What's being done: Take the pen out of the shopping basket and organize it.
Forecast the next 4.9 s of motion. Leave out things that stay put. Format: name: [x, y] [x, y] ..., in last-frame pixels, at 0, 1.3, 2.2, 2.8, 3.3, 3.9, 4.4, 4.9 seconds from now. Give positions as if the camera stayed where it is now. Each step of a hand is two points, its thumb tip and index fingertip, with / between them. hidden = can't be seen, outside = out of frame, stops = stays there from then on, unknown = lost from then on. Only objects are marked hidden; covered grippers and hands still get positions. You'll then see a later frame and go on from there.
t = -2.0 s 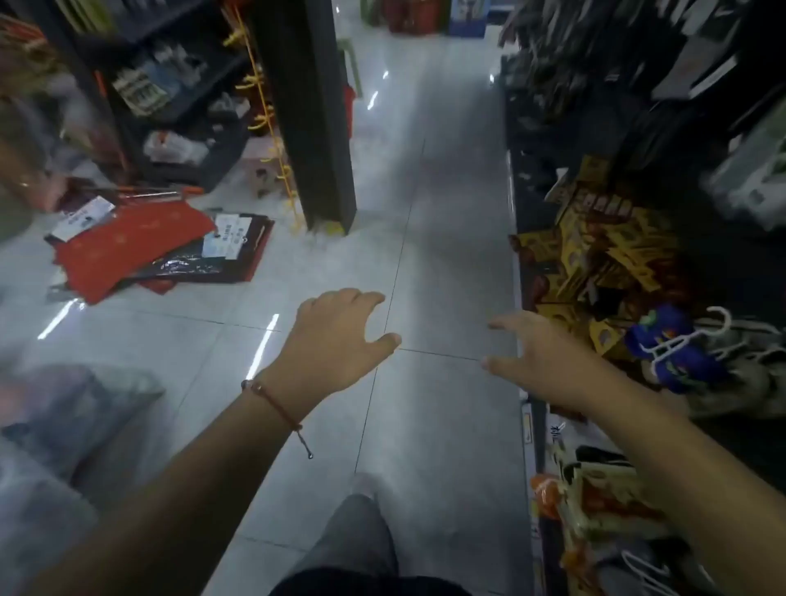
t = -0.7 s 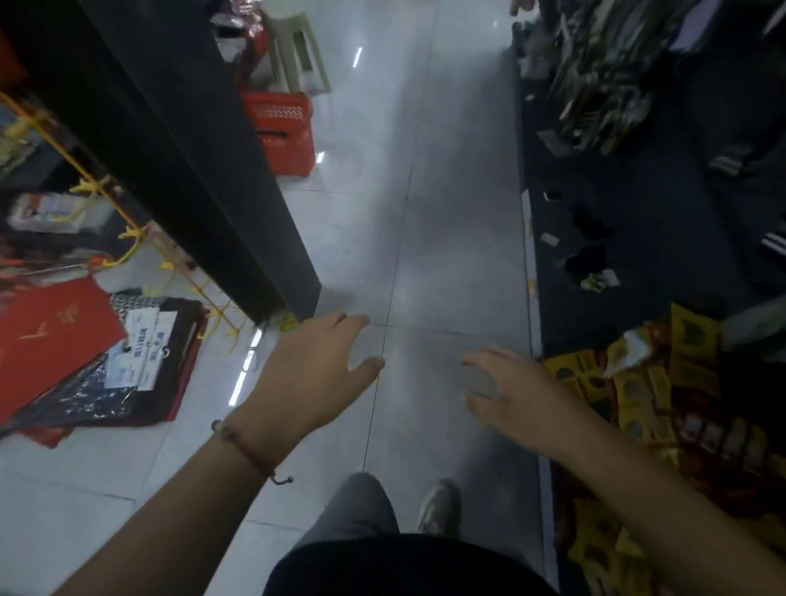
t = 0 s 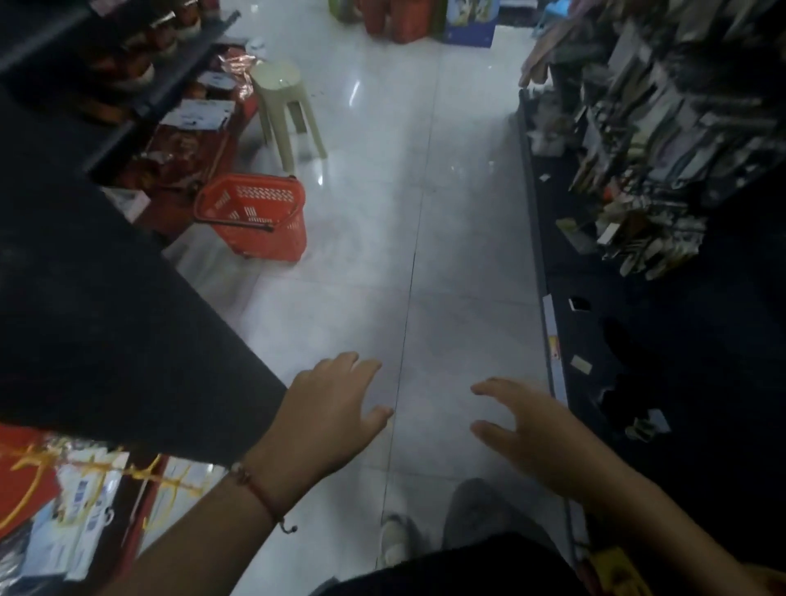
left hand: [394, 403]/[381, 355] [196, 120]/[184, 125] [81, 60]/[75, 61] [82, 56]/[92, 56] [153, 126]/[161, 123] [199, 193]/[204, 186] [188, 200]/[194, 191] [204, 211]/[210, 209]
right hand: [471, 423]/[467, 382] [245, 107]/[239, 107] [108, 57]/[106, 60] [104, 59]/[118, 61] [166, 130]/[177, 126] [209, 196]/[218, 192] [193, 199]/[205, 193] [212, 208]/[221, 203]

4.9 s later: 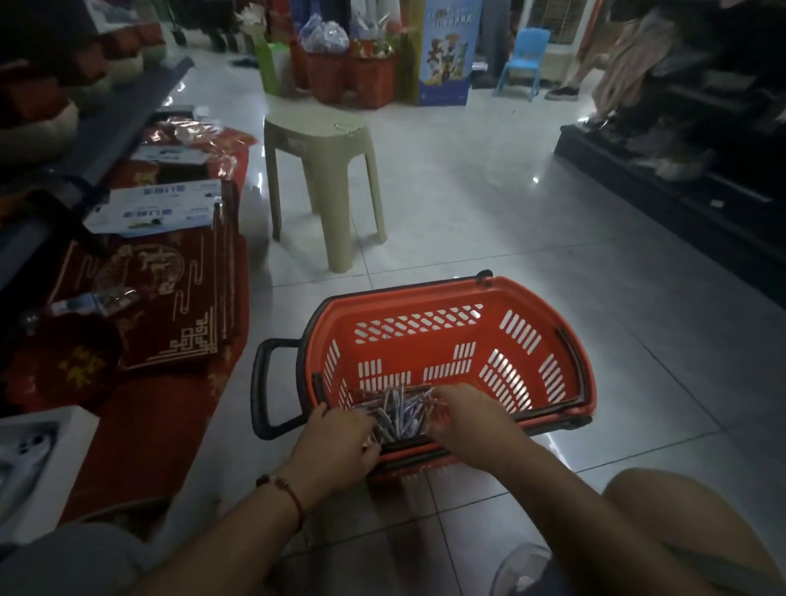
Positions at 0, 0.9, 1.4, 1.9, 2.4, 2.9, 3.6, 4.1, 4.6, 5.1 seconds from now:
bunch of pale blue pens: hidden hidden hidden hidden hidden [391, 465] [430, 428] [428, 449] [414, 445] [378, 461]
slim pale pen: hidden hidden hidden hidden hidden hidden hidden hidden [444, 449] [486, 444]
left hand: [384, 439]/[378, 422] outside/[334, 556] [377, 516]/[370, 480] [368, 495]/[363, 450] [363, 492]/[360, 451] [367, 470]/[363, 448] [404, 427]/[404, 426] [404, 390]/[423, 416] [431, 422]/[432, 445] [397, 449]/[403, 449]
right hand: [424, 424]/[425, 394] [403, 510]/[416, 491] [397, 500]/[402, 503] [377, 493]/[397, 507] [377, 496]/[383, 499] [386, 484]/[377, 486] [418, 432]/[407, 432] [418, 449]/[410, 445] [435, 459]/[420, 467] [480, 442]/[483, 454]

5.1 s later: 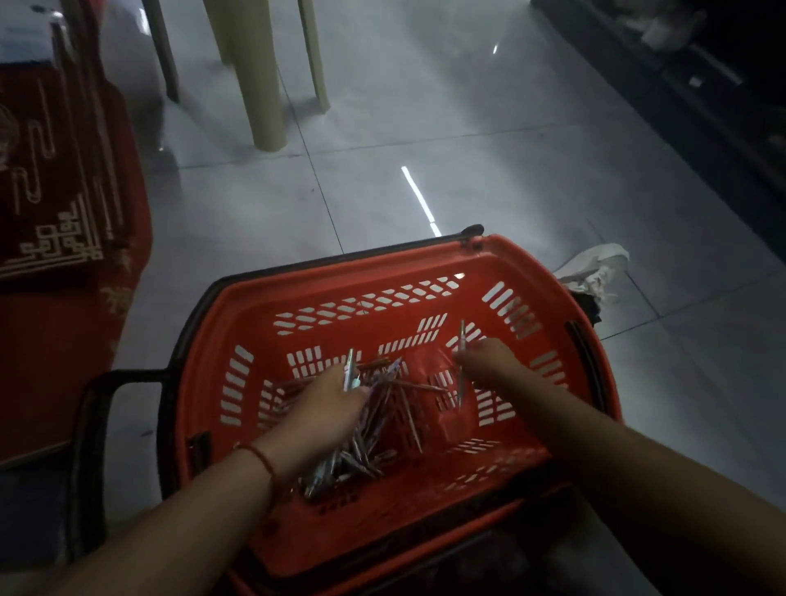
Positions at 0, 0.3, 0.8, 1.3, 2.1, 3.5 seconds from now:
bunch of pale blue pens: [344, 393] [342, 403] [346, 400] [339, 413] [340, 351] [328, 382]
slim pale pen: [462, 356] [451, 367] [441, 381] [453, 401] [422, 350] hidden
left hand: [367, 378]/[374, 377] [364, 393]/[367, 396] [363, 393]/[368, 395] [361, 367]/[367, 377] [362, 335]/[373, 345] [350, 365]/[360, 379]
right hand: [455, 354]/[458, 366] [449, 363]/[455, 370] [434, 381]/[436, 379] [390, 375]/[399, 389] [425, 375]/[412, 371] [402, 384]/[410, 390]

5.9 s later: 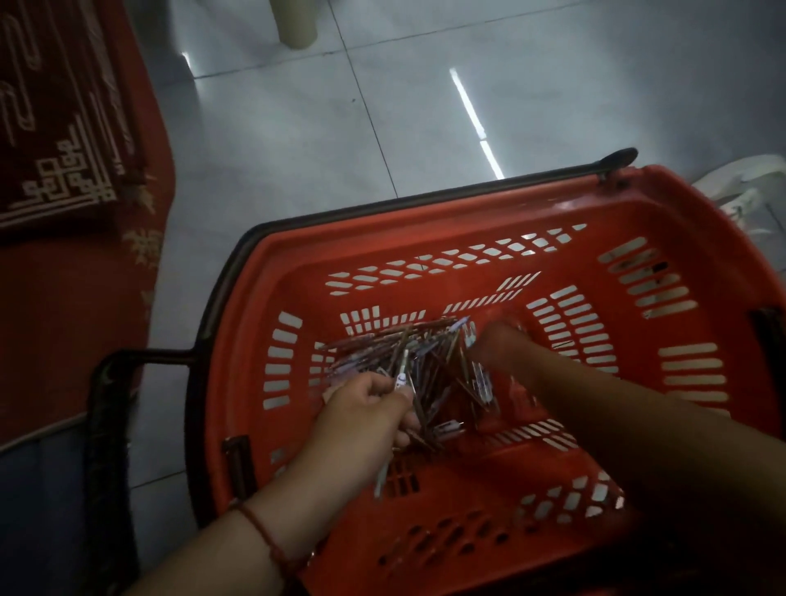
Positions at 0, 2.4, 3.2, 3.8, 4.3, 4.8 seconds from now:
bunch of gold and green pens: hidden hidden hidden hidden [432, 353] [514, 378]
left hand: [405, 380]/[408, 387] [442, 438]/[430, 373] [443, 444]/[432, 377] [438, 436]/[425, 372] [425, 375]/[412, 351] [440, 350]/[449, 387]
right hand: [470, 354]/[475, 353] [453, 383]/[457, 379] [418, 370]/[447, 360] [408, 371]/[412, 371] [420, 348]/[398, 345] [491, 356]/[476, 355]

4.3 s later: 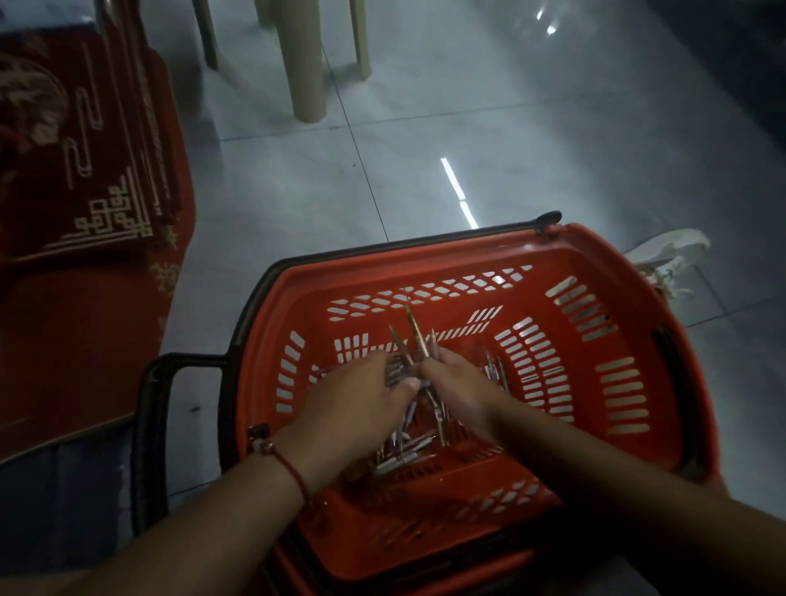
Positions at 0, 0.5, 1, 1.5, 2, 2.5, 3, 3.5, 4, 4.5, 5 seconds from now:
bunch of gold and green pens: [424, 366] [489, 375] [463, 414] [475, 406] [438, 383] [408, 401] [405, 413] [393, 406] [431, 405] [413, 395] [407, 400]
slim gold pen: hidden hidden hidden [496, 406] [533, 342] [502, 370] [492, 380] hidden hidden hidden hidden
slim gold pen: hidden hidden hidden hidden hidden hidden hidden hidden [489, 409] [540, 377] [501, 378]
thick light blue pen: hidden [415, 345] [420, 335] [448, 345] [436, 338] [453, 396] [456, 415] [442, 409] [490, 423] [466, 403] [463, 407]
left hand: [420, 376]/[409, 360] [435, 348]/[440, 378] [454, 326]/[465, 359] [488, 355]/[476, 376] [462, 347]/[460, 362] [428, 397]/[448, 388] [406, 428]/[440, 399] [400, 414]/[425, 388] [451, 418]/[475, 380] [422, 417]/[449, 378] [407, 433]/[440, 387]
right hand: [414, 361]/[395, 360] [471, 357]/[460, 359] [452, 402]/[433, 421] [500, 375]/[474, 367] [541, 300]/[521, 317] [518, 381]/[518, 394] [493, 395]/[499, 394] [457, 377]/[464, 376] [504, 417]/[484, 424] [545, 397]/[537, 403] [502, 390]/[508, 392]

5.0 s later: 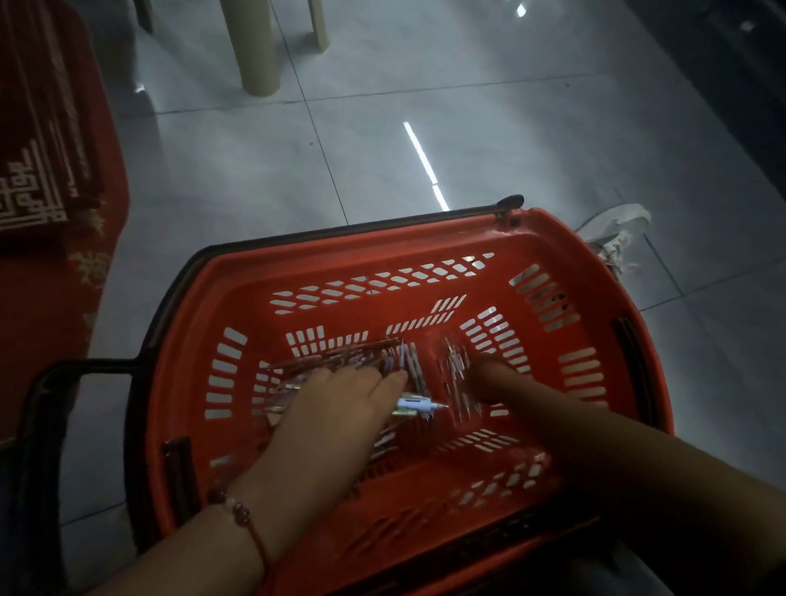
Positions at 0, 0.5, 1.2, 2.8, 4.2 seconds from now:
bunch of gold and green pens: [356, 399] [343, 413] [377, 419] [360, 453] [373, 448]
thick light blue pen: [415, 404] [402, 414] [435, 433] [400, 441] [516, 376]
left hand: [356, 435]/[391, 384] [347, 427]/[384, 386] [388, 436]/[432, 384] [346, 484]/[370, 450] [438, 462]/[449, 380]
right hand: [463, 381]/[469, 382] [455, 383]/[459, 386] [442, 438]/[434, 463] [472, 377]/[476, 377] [544, 406]/[538, 400]

